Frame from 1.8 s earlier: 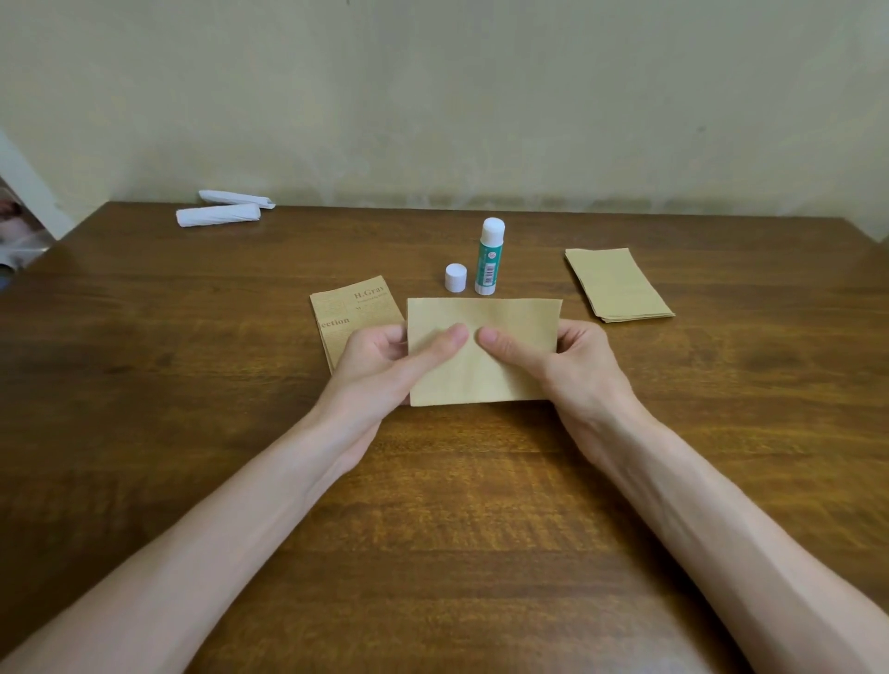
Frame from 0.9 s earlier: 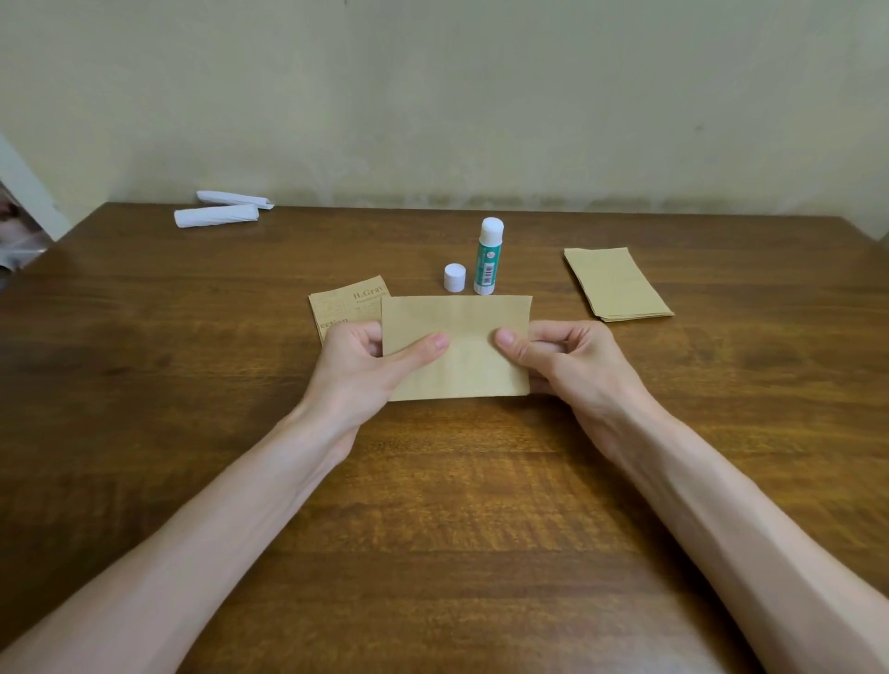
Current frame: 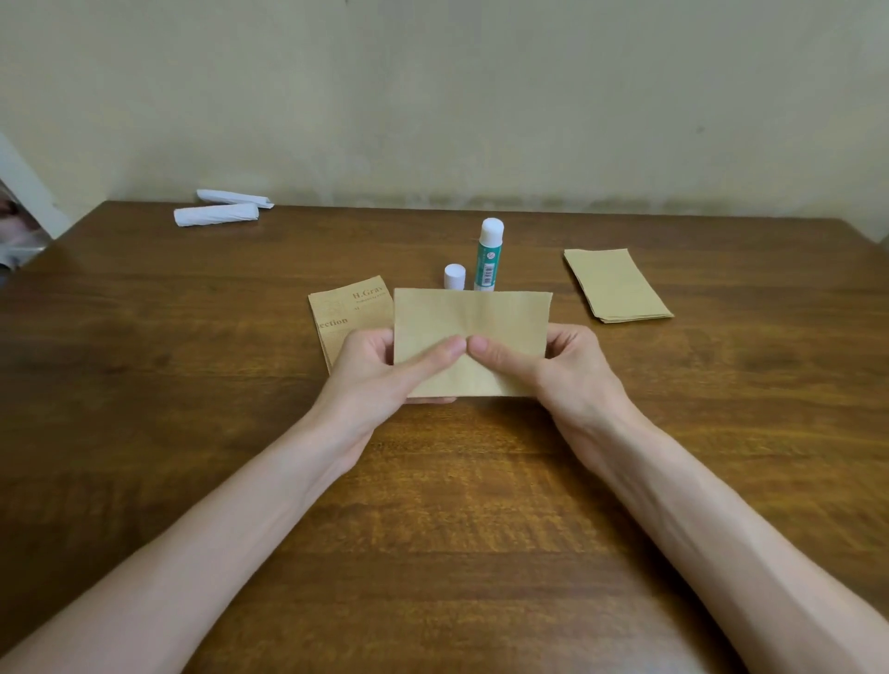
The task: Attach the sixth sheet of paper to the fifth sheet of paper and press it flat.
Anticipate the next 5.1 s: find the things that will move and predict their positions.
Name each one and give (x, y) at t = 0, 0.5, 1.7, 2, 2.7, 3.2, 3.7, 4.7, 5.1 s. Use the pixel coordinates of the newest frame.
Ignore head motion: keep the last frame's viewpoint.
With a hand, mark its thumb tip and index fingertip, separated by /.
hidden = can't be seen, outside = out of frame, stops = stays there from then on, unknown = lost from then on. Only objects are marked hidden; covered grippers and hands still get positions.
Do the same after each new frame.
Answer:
plain brown paper sheet: (471, 343) (461, 342) (476, 336) (470, 343) (472, 334) (469, 320) (475, 329) (464, 311) (480, 313)
left hand: (457, 340)/(455, 331) (448, 340)/(441, 330) (441, 317)/(452, 319) (458, 350)/(453, 337) (449, 343)/(447, 337) (451, 335)/(448, 329) (464, 347)/(458, 334) (438, 328)/(439, 327) (437, 323)/(447, 320)
right hand: (477, 346)/(479, 338) (482, 342)/(479, 341) (482, 341)/(483, 329) (475, 347)/(478, 338) (496, 340)/(492, 332) (513, 326)/(508, 341) (481, 347)/(481, 340) (511, 333)/(504, 345) (493, 334)/(492, 328)

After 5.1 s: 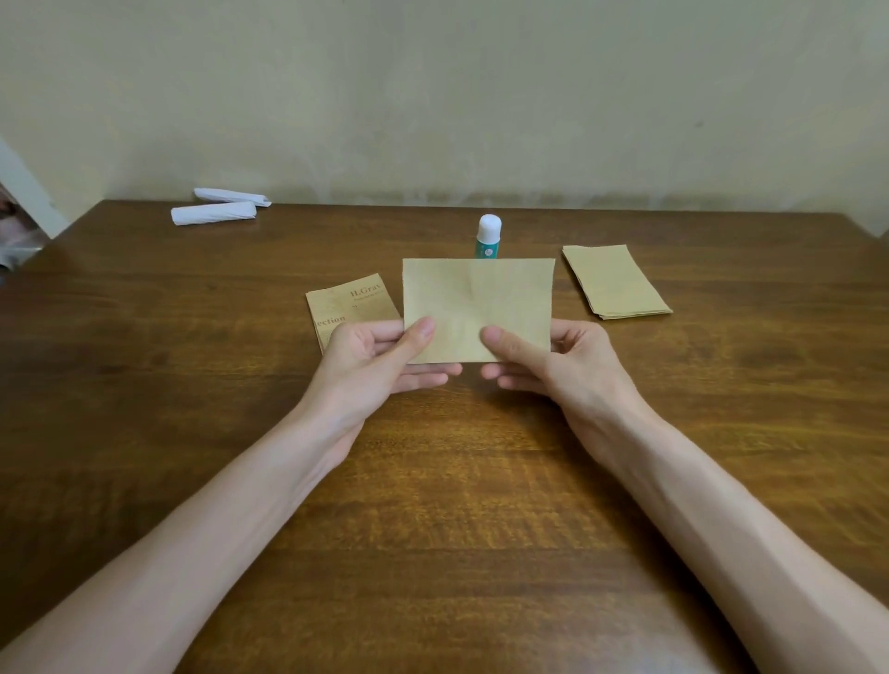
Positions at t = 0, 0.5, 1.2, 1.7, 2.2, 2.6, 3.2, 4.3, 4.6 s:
plain brown paper sheet: (478, 310) (466, 313) (462, 310) (469, 299) (462, 309) (463, 308) (461, 296) (455, 314) (457, 336)
left hand: (434, 321)/(444, 317) (455, 342)/(454, 334) (445, 340)/(439, 338) (433, 330)/(444, 333) (456, 344)/(450, 334) (453, 343)/(447, 337) (427, 326)/(429, 325) (452, 343)/(445, 326) (430, 331)/(439, 327)
right hand: (491, 331)/(490, 326) (477, 344)/(480, 342) (499, 339)/(490, 340) (514, 320)/(508, 334) (478, 344)/(475, 346) (481, 349)/(478, 345) (509, 323)/(502, 330) (489, 333)/(483, 329) (487, 324)/(482, 321)

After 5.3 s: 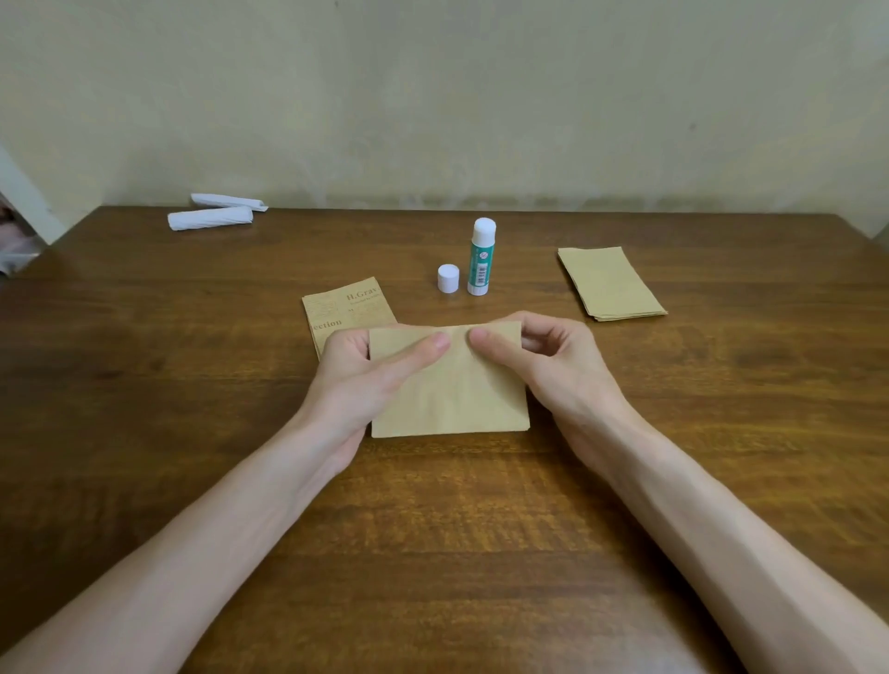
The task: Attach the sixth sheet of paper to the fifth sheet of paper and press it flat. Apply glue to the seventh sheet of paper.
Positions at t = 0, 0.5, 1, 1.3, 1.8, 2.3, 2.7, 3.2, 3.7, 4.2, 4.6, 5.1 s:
plain brown paper sheet: (449, 379) (451, 381) (457, 366) (459, 362) (475, 367) (628, 264) (624, 261) (619, 279) stops
printed brown paper sheet: (350, 317) (350, 317) (350, 317) (350, 317) (350, 317) (350, 317) (350, 317) (350, 317) (350, 317) (335, 325) (362, 304) (483, 387)
printed brown paper sheet: hidden hidden hidden hidden hidden hidden hidden hidden hidden hidden (325, 354) (337, 329)
left hand: (445, 339)/(440, 337) (438, 332)/(442, 346) (423, 329)/(434, 333) (420, 323)/(432, 326) (428, 312)/(447, 315) (453, 343)/(467, 320) (448, 351)/(466, 331) (422, 333)/(442, 312) (314, 296)/(337, 273) (305, 303)/(324, 282) (293, 299)/(309, 275) (412, 343)/(430, 314)
right hand: (473, 336)/(473, 341) (471, 338)/(472, 348) (497, 327)/(506, 353) (497, 327)/(507, 343) (499, 338)/(501, 336) (656, 261)/(659, 258) (651, 253)/(659, 253) (657, 249)/(658, 254) (454, 309)/(462, 307) (361, 332)/(403, 331) (408, 303)/(415, 306) (509, 335)/(496, 342)

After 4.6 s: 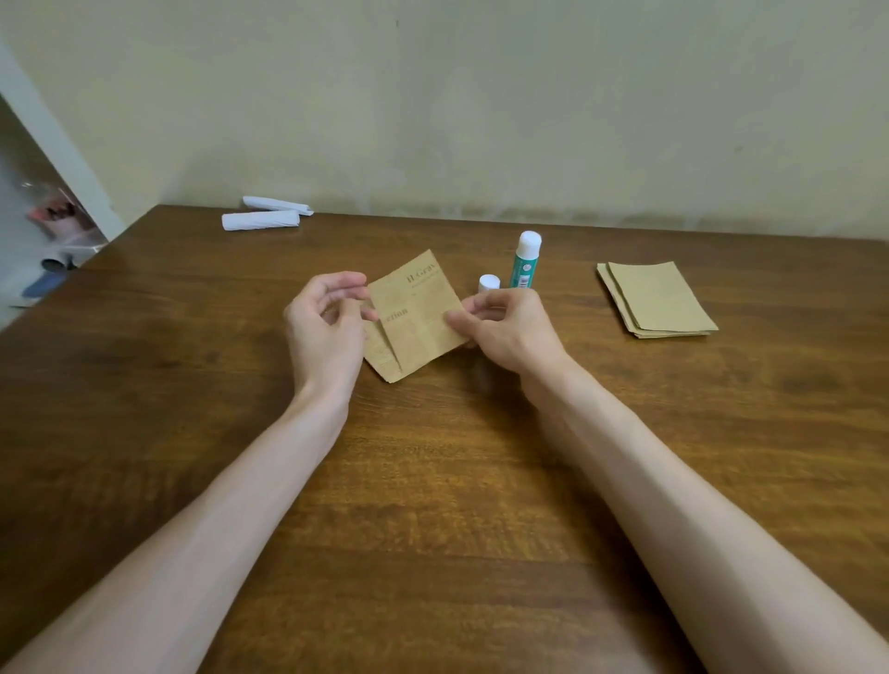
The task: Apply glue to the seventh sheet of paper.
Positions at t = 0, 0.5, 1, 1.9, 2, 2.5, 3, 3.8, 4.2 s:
printed brown paper sheet: (421, 310) (536, 396) (557, 422) (568, 424) (567, 425) (577, 419) (568, 425) (555, 430) (548, 428)
green and white glue stick: (524, 267) (524, 267) (524, 267) (537, 260) (543, 264) (595, 308) (529, 367) (516, 380) (513, 374)
printed brown paper sheet: (385, 356) (395, 333) stops
left hand: (343, 302)/(361, 279) (457, 349)/(476, 323) (519, 436)/(520, 386) (517, 444)/(513, 391) (520, 450)/(514, 392) (527, 446)/(522, 385) (521, 447)/(512, 356) (522, 445)/(514, 349) (523, 446)/(515, 345)
right hand: (452, 310)/(458, 314) (551, 347)/(537, 353) (551, 390)/(553, 381) (523, 265)/(540, 255) (528, 266)/(544, 257) (590, 321)/(579, 301) (525, 390)/(517, 358) (514, 403)/(507, 369) (518, 393)/(503, 358)

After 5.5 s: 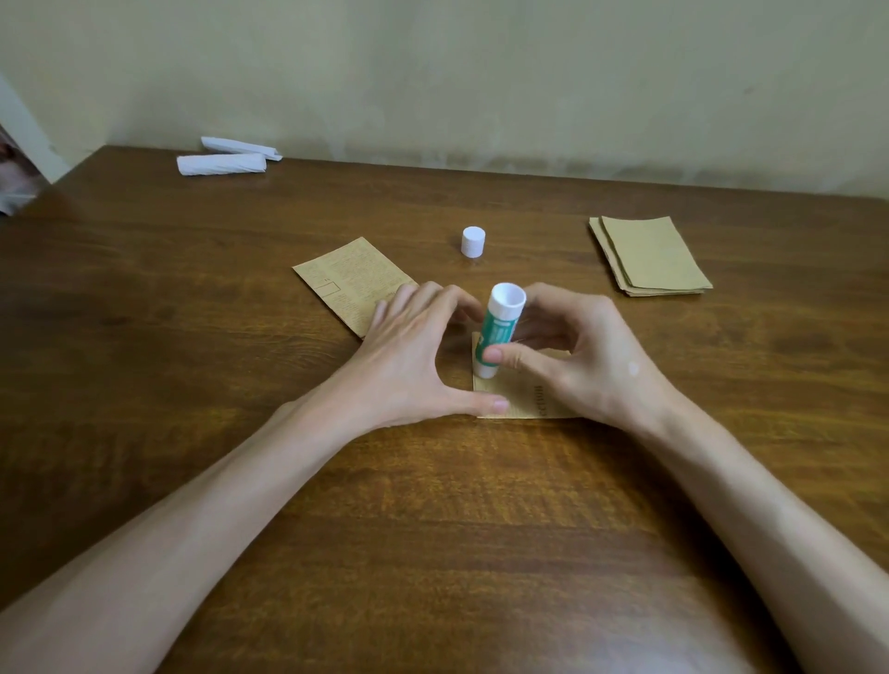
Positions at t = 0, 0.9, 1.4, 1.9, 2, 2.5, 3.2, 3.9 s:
printed brown paper sheet: (533, 386) (520, 383) (535, 385) (524, 386) (523, 383) (543, 375) (531, 377) (536, 364)
green and white glue stick: (497, 331) (488, 304) (509, 322) (493, 320) (492, 310) (524, 310) (510, 310) (543, 289)
right hand: (488, 353)/(491, 319) (482, 323)/(491, 302) (499, 325)/(509, 296) (489, 342)/(491, 314) (486, 329)/(489, 306) (503, 335)/(517, 307) (505, 330)/(507, 313) (525, 309)/(535, 291)

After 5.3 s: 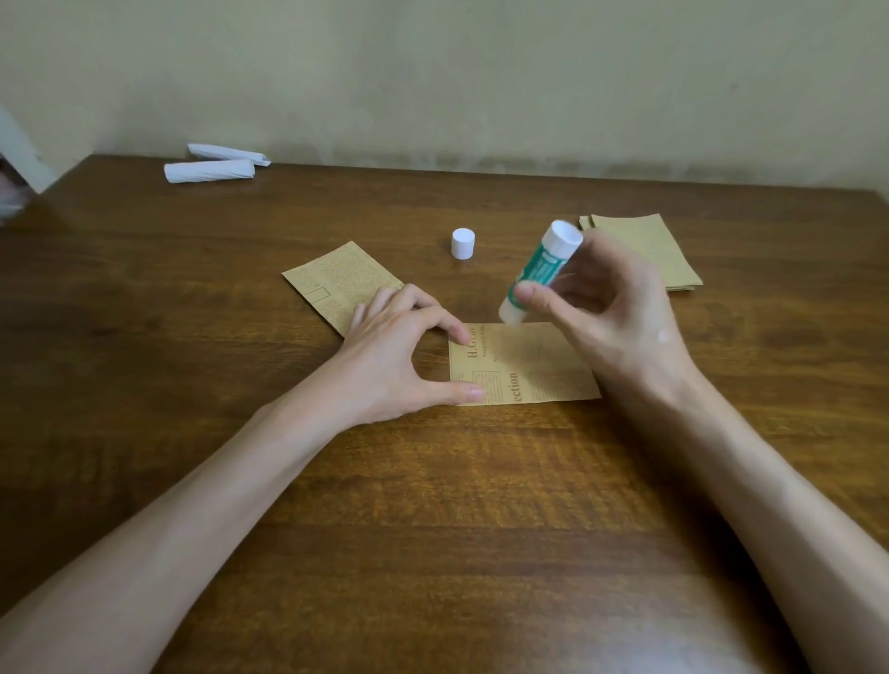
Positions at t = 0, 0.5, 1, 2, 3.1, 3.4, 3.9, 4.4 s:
green and white glue stick: (540, 270) (499, 323) (499, 305) (506, 321) (533, 266) (494, 318) (488, 307) (490, 289)
left hand: (483, 392)/(474, 335) (484, 389)/(472, 333) (484, 390)/(473, 336) (485, 390)/(473, 334) (485, 391)/(474, 336) (484, 390)/(471, 333) (485, 388)/(466, 320) (484, 389)/(464, 316)
right hand: (520, 291)/(542, 264) (493, 345)/(494, 317) (493, 326)/(506, 307) (490, 349)/(494, 316) (507, 291)/(525, 268) (482, 345)/(487, 317) (476, 335)/(485, 307) (480, 313)/(487, 285)

